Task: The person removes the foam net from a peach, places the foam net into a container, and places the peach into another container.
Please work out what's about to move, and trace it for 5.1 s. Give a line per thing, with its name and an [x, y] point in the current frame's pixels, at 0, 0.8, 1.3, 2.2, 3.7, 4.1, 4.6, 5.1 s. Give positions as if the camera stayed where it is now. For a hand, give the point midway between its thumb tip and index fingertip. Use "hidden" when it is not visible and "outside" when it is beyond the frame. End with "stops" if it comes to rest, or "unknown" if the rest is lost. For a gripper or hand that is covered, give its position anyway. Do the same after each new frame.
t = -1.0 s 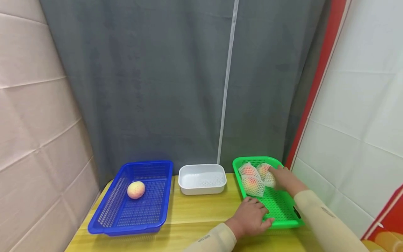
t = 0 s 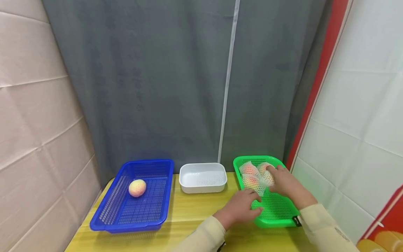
yellow-red peach: [269, 179] [237, 188] [222, 192] [207, 215] stops
white foam net: [268, 179] [236, 188] [221, 193] [206, 215] stops
left hand: [262, 208] [201, 196] [188, 193] [190, 194] [195, 201] [194, 205] [194, 206] [193, 208]
right hand: [270, 180] [237, 191] [223, 195] [206, 219] [211, 209] [213, 209] [207, 215] [207, 214]

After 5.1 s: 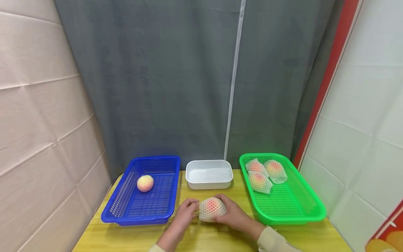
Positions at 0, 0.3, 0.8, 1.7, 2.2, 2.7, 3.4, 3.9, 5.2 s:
yellow-red peach: [212, 209] [213, 207] [214, 208] [212, 210] [208, 210] stops
white foam net: [212, 209] [213, 207] [214, 208] [213, 211] [214, 210] [216, 211] [219, 211] [217, 198] [212, 164]
left hand: [198, 204] [200, 205] [206, 209] [207, 211] [206, 210] stops
right hand: [212, 210] [213, 207] [213, 209] [210, 212] [216, 213] [220, 212] [224, 213] [225, 198] [217, 167]

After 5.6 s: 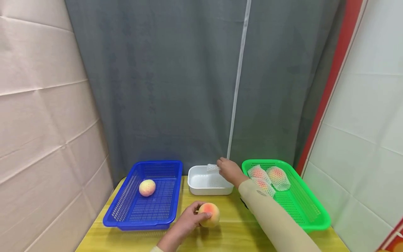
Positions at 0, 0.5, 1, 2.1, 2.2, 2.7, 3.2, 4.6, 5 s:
yellow-red peach: [209, 215] [210, 215] [208, 215] [207, 211] [207, 211] [203, 205] [193, 198] [163, 172] [164, 168]
white foam net: [213, 168] [214, 177] [212, 183] hidden hidden hidden hidden hidden hidden
left hand: [210, 212] [210, 212] [209, 212] [208, 206] [207, 206] [203, 200] [192, 193] [161, 168] [161, 165]
right hand: [219, 171] [218, 178] [218, 186] [220, 184] [220, 184] [222, 194] [225, 202] [228, 214] [228, 215]

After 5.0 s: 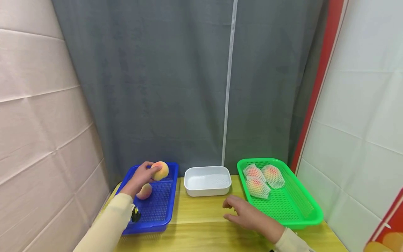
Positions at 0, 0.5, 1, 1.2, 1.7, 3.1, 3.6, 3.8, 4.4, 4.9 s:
yellow-red peach: [159, 171] [161, 168] [163, 175] [163, 177] [163, 180] stops
left hand: [156, 167] [158, 165] [158, 173] [158, 174] [158, 176] [161, 170] [173, 177] [180, 180] [208, 213] [209, 215]

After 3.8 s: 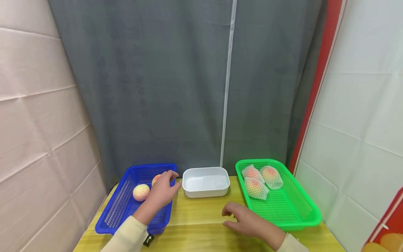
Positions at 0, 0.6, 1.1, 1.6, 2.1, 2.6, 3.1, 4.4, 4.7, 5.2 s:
left hand: [179, 181] [207, 215] [208, 216] [224, 212] [248, 210] [267, 216] [270, 216] stops
right hand: [223, 224] [222, 223] [223, 220] [241, 203] [254, 196] [260, 188] [260, 183] [246, 191] [247, 192] [250, 183]

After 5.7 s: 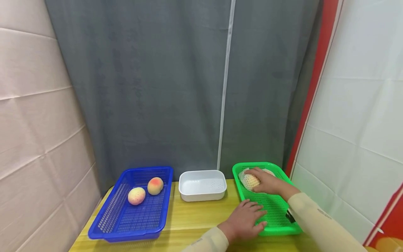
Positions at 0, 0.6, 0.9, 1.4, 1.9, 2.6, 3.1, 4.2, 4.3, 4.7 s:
peach in white foam net: [251, 181] [247, 182] [239, 185] [222, 197] [210, 202] [209, 212] [207, 225] stops
left hand: [268, 219] [231, 205] [215, 204] [191, 201] [183, 198] [187, 201] [191, 205] [197, 209] [197, 210] [196, 216]
right hand: [248, 182] [243, 184] [236, 188] [220, 200] [208, 207] [206, 217] [204, 229] [209, 216] [211, 215] [213, 220]

